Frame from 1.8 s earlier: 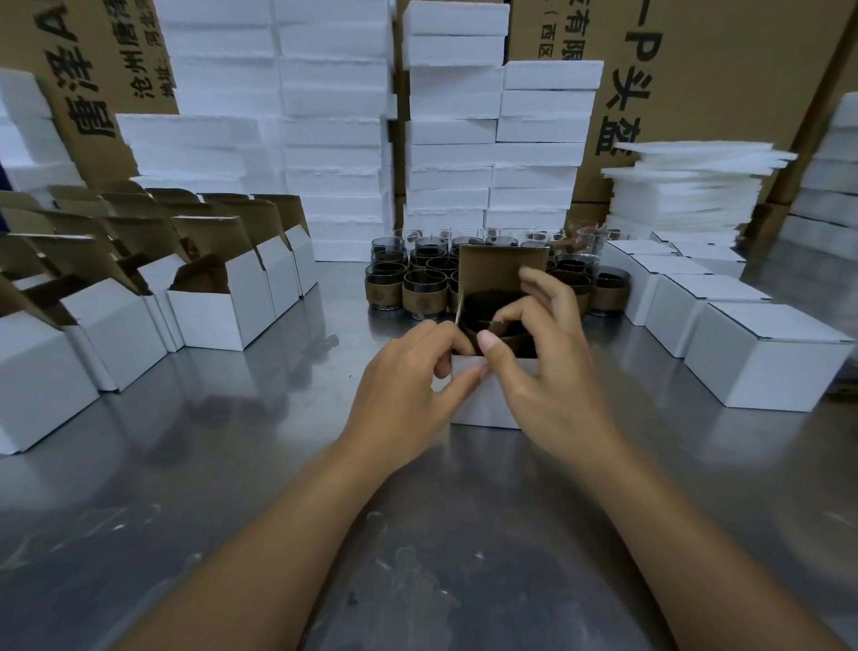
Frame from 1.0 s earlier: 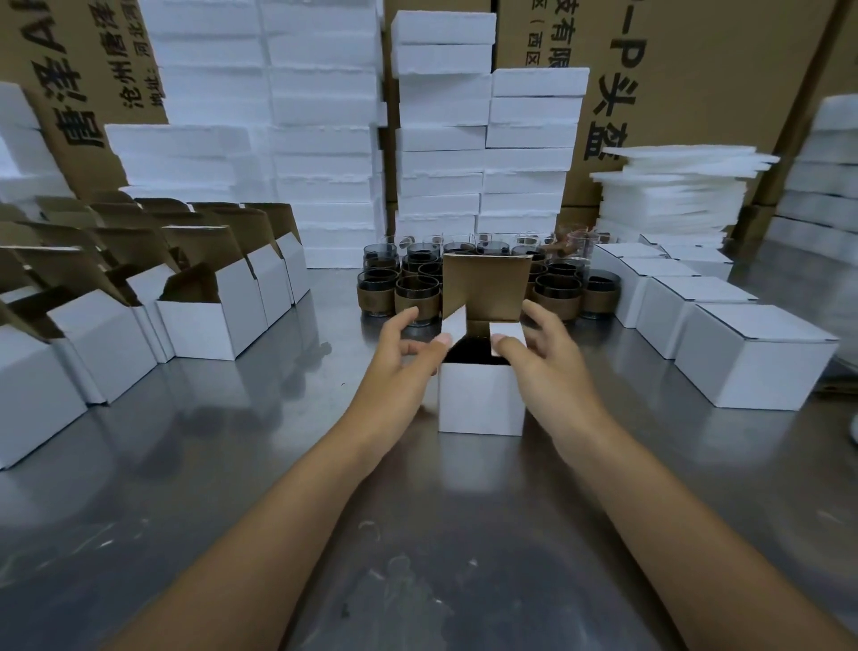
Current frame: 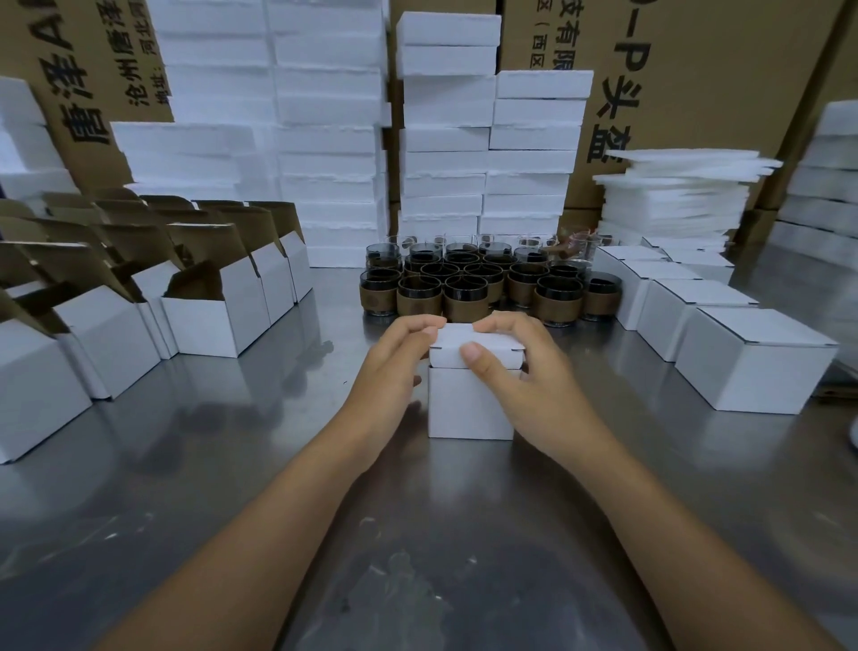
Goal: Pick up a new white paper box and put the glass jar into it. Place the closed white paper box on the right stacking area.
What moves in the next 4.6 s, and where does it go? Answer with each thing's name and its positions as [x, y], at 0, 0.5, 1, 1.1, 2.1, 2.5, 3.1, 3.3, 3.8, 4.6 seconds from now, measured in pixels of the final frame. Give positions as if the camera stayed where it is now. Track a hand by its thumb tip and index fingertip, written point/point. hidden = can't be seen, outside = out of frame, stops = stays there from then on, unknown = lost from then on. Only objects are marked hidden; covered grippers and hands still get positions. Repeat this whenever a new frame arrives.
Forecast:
white paper box: [472, 384] [470, 383] [479, 371] [484, 365] [701, 227] stops
white paper box: [214, 305] [214, 305] [214, 305] [214, 305] [214, 305] [214, 305] [214, 305] [214, 305] [214, 305] [318, 284]
left hand: [429, 325]/[455, 322] [433, 341]/[436, 310] [451, 339]/[432, 312] [446, 335]/[433, 315] [438, 362]/[447, 356] [440, 364]/[450, 356] [442, 344]/[452, 338] [417, 334]/[428, 325] [282, 302]/[287, 288] [314, 290]/[316, 275]
right hand: [462, 346]/[469, 329] [489, 332]/[483, 319] [441, 371]/[523, 284] [454, 371]/[534, 294] [688, 219]/[760, 197] [674, 227]/[742, 204] [491, 222]/[492, 213] [449, 352]/[444, 353] [462, 355]/[458, 352] [461, 355]/[458, 352]

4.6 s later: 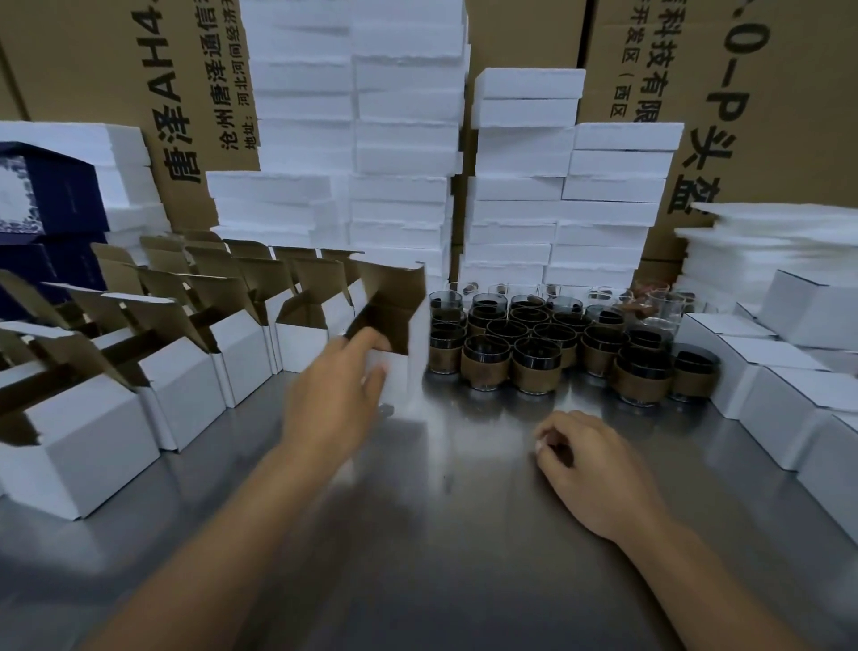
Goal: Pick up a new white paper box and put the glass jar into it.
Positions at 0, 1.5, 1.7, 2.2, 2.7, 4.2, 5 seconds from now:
white paper box: [386, 346] [506, 399] stops
glass jar with brown sleeve: [536, 365] [583, 397] [602, 397] [557, 440] [554, 434] [568, 434] [551, 424]
left hand: [384, 358]/[388, 342] [547, 449]/[556, 432] [539, 435]/[549, 443] [547, 437]/[554, 432] [538, 433]/[547, 426] [521, 408]/[550, 420] [538, 429]/[538, 394]
right hand: [536, 439]/[531, 435] [556, 387]/[604, 382] [584, 372]/[637, 366] [589, 404]/[541, 415] [575, 401]/[539, 412] [530, 454]/[602, 408] [520, 461]/[567, 387]

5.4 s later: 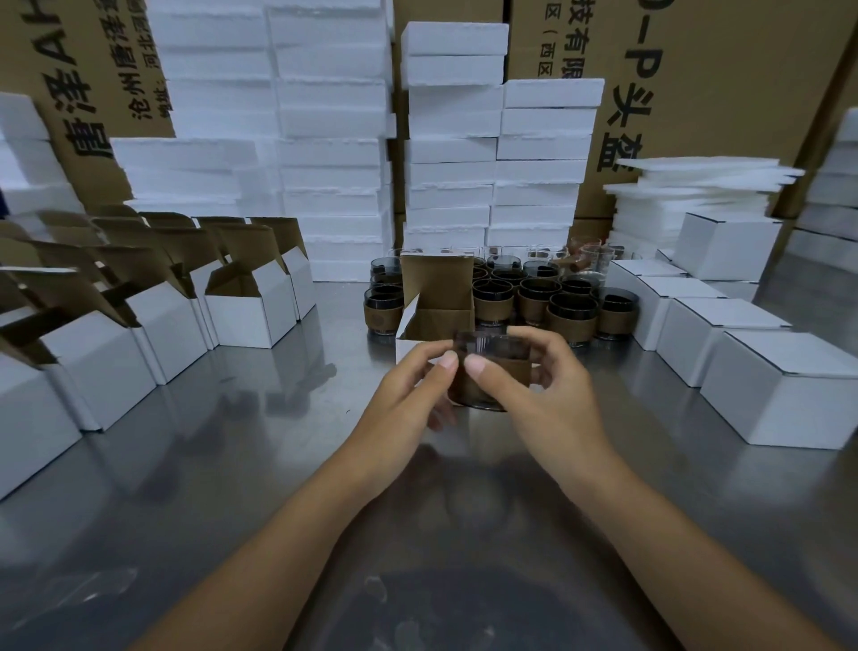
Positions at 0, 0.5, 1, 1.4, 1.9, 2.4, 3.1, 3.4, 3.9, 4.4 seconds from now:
white paper box: [433, 336] [433, 336] [433, 336] [439, 359] [479, 396] [483, 403] [487, 405] [486, 404] [490, 398] [484, 405]
glass jar with brown sleeve: [488, 370] [502, 373] [485, 346] [486, 339] [493, 327] [502, 328] [497, 334] [485, 362] [486, 369] hidden
left hand: [454, 358]/[475, 345] [470, 371]/[486, 357] [422, 346]/[434, 316] [429, 360]/[433, 335] [470, 378]/[467, 368] [475, 385]/[471, 386] [477, 384]/[475, 380] [476, 384]/[474, 380] [444, 342]/[445, 308] [456, 361]/[425, 308]
right hand: [471, 365]/[499, 325] [511, 327]/[479, 366] [482, 360]/[502, 330] [465, 363]/[496, 314] [479, 343]/[506, 302] [474, 360]/[500, 351] [482, 348]/[484, 336] [481, 364]/[484, 383] [523, 327]/[540, 306] [498, 359]/[501, 321]

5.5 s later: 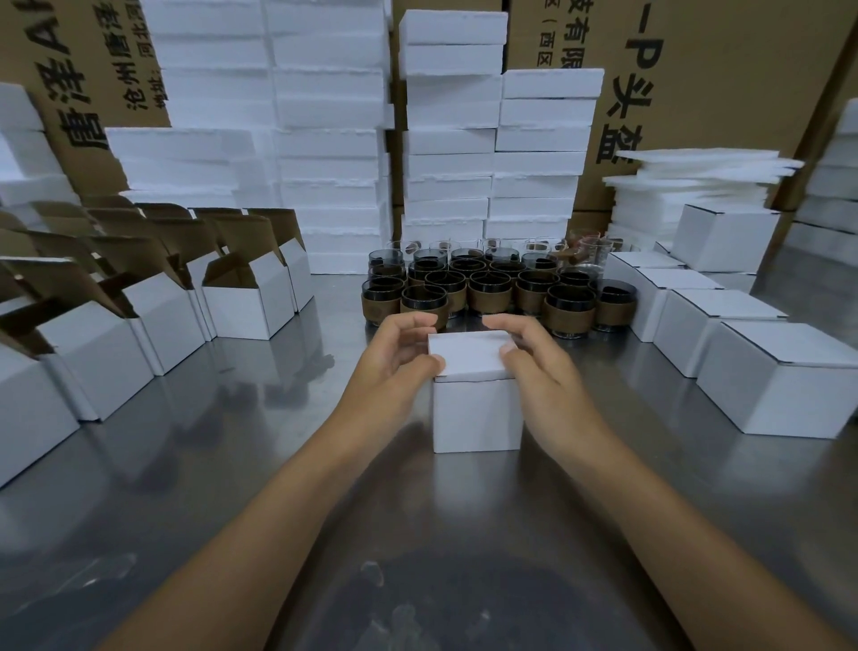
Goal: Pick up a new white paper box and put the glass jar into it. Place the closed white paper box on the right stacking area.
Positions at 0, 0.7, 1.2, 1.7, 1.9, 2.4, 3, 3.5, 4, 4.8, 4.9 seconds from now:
white paper box: [476, 395] [479, 375] [599, 227] [649, 216] [647, 224] [666, 234] stops
white paper box: [248, 293] [248, 293] [248, 293] [248, 293] [248, 293] [248, 293] [248, 293] [248, 293] [247, 292] [428, 325] [434, 334]
left hand: [437, 354]/[443, 317] [448, 349]/[429, 320] [427, 346]/[436, 345] [429, 376]/[442, 354] [429, 377]/[442, 356] [430, 375]/[442, 355] [419, 352]/[435, 342] [371, 341]/[379, 322] [236, 296]/[231, 270] [425, 322]/[430, 311] [434, 333]/[438, 321]
right hand: [500, 344]/[476, 324] [463, 389]/[507, 313] [583, 228]/[649, 176] [624, 217]/[677, 172] [625, 225]/[676, 188] [643, 221]/[697, 205] [465, 346]/[473, 301] [498, 365]/[494, 352] [487, 361]/[480, 346] [487, 355]/[483, 340] [487, 354]/[484, 340]

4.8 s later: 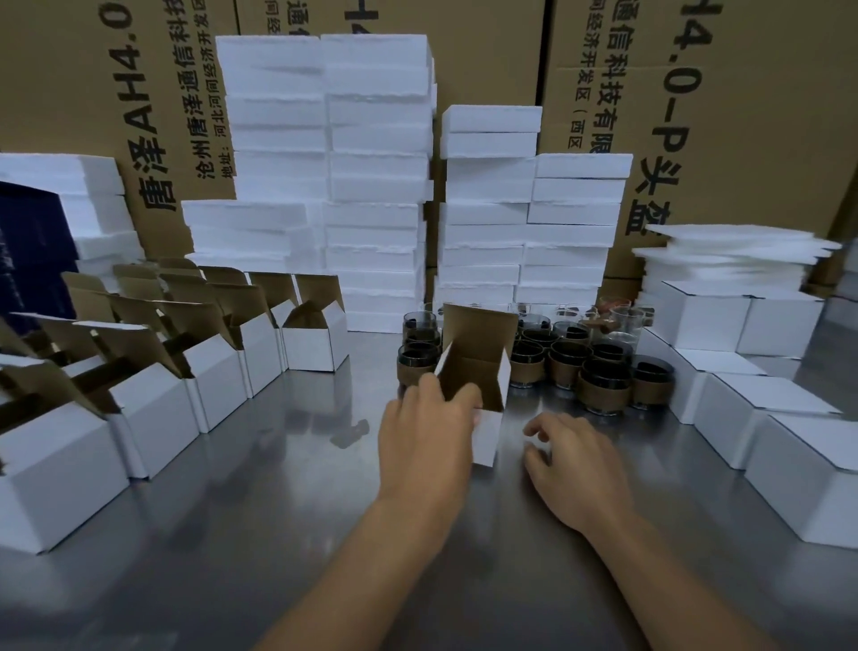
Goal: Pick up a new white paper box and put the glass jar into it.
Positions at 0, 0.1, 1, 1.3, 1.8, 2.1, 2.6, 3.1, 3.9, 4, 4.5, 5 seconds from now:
glass jar with brown sleeve: [603, 387] [603, 387] [603, 387] [610, 410] [568, 381] [524, 426] [510, 428] [525, 429] [514, 433] [516, 434] [506, 432] [504, 407]
left hand: [465, 400]/[469, 389] [473, 412]/[477, 399] [529, 475]/[528, 487] [527, 474]/[530, 483] [493, 411]/[512, 428] [487, 408]/[514, 431] [473, 409]/[501, 427] [499, 422]/[496, 428] [469, 402]/[501, 408] [470, 401]/[506, 411] [472, 402]/[505, 391] [470, 407]/[485, 363]
right hand: [523, 433]/[519, 416] [523, 431]/[520, 416] [593, 422]/[617, 372] [589, 411]/[621, 405] [591, 356]/[559, 358] [540, 400]/[504, 418] [530, 405]/[502, 415] [553, 400]/[494, 418] [496, 424]/[521, 396] [482, 435]/[522, 400] [472, 448]/[520, 399] [481, 448]/[516, 368]

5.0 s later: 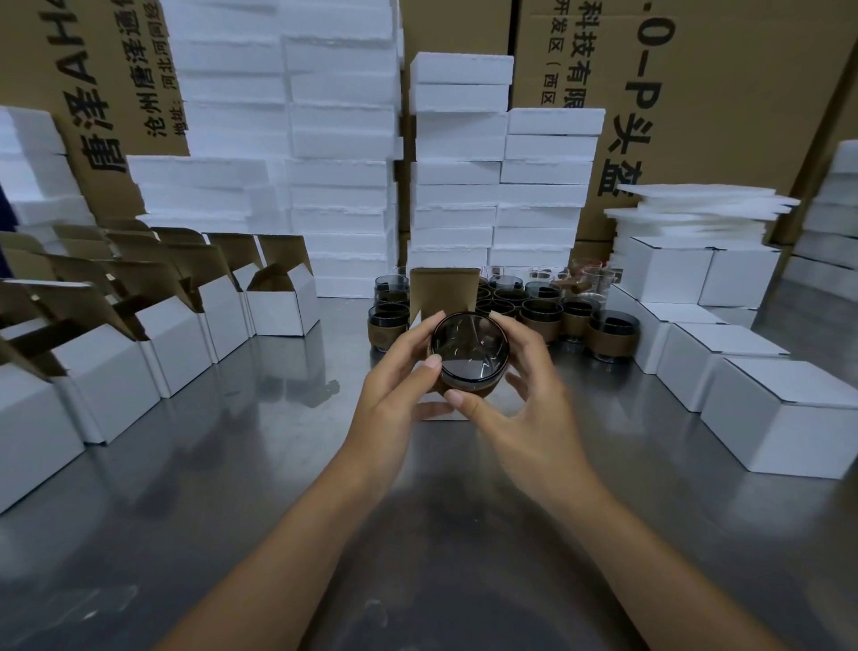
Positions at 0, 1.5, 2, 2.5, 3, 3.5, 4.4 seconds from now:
white paper box: [437, 344] [437, 344] [442, 370] [490, 419] [486, 419] [487, 416] [483, 425]
glass jar with brown sleeve: [469, 354] [491, 359] [480, 348] [500, 337] [485, 373] [484, 386] hidden
left hand: [435, 355]/[450, 311] [444, 353]/[462, 340] [434, 373]/[434, 352] [477, 399]/[471, 397] [479, 399]/[466, 402] [443, 351]/[445, 317] [439, 365]/[459, 354]
right hand: [446, 395]/[480, 314] [493, 353]/[503, 352] [449, 376]/[495, 318] [479, 355]/[512, 310] [474, 378]/[477, 383] [532, 336]/[517, 316] [529, 318]/[495, 356]

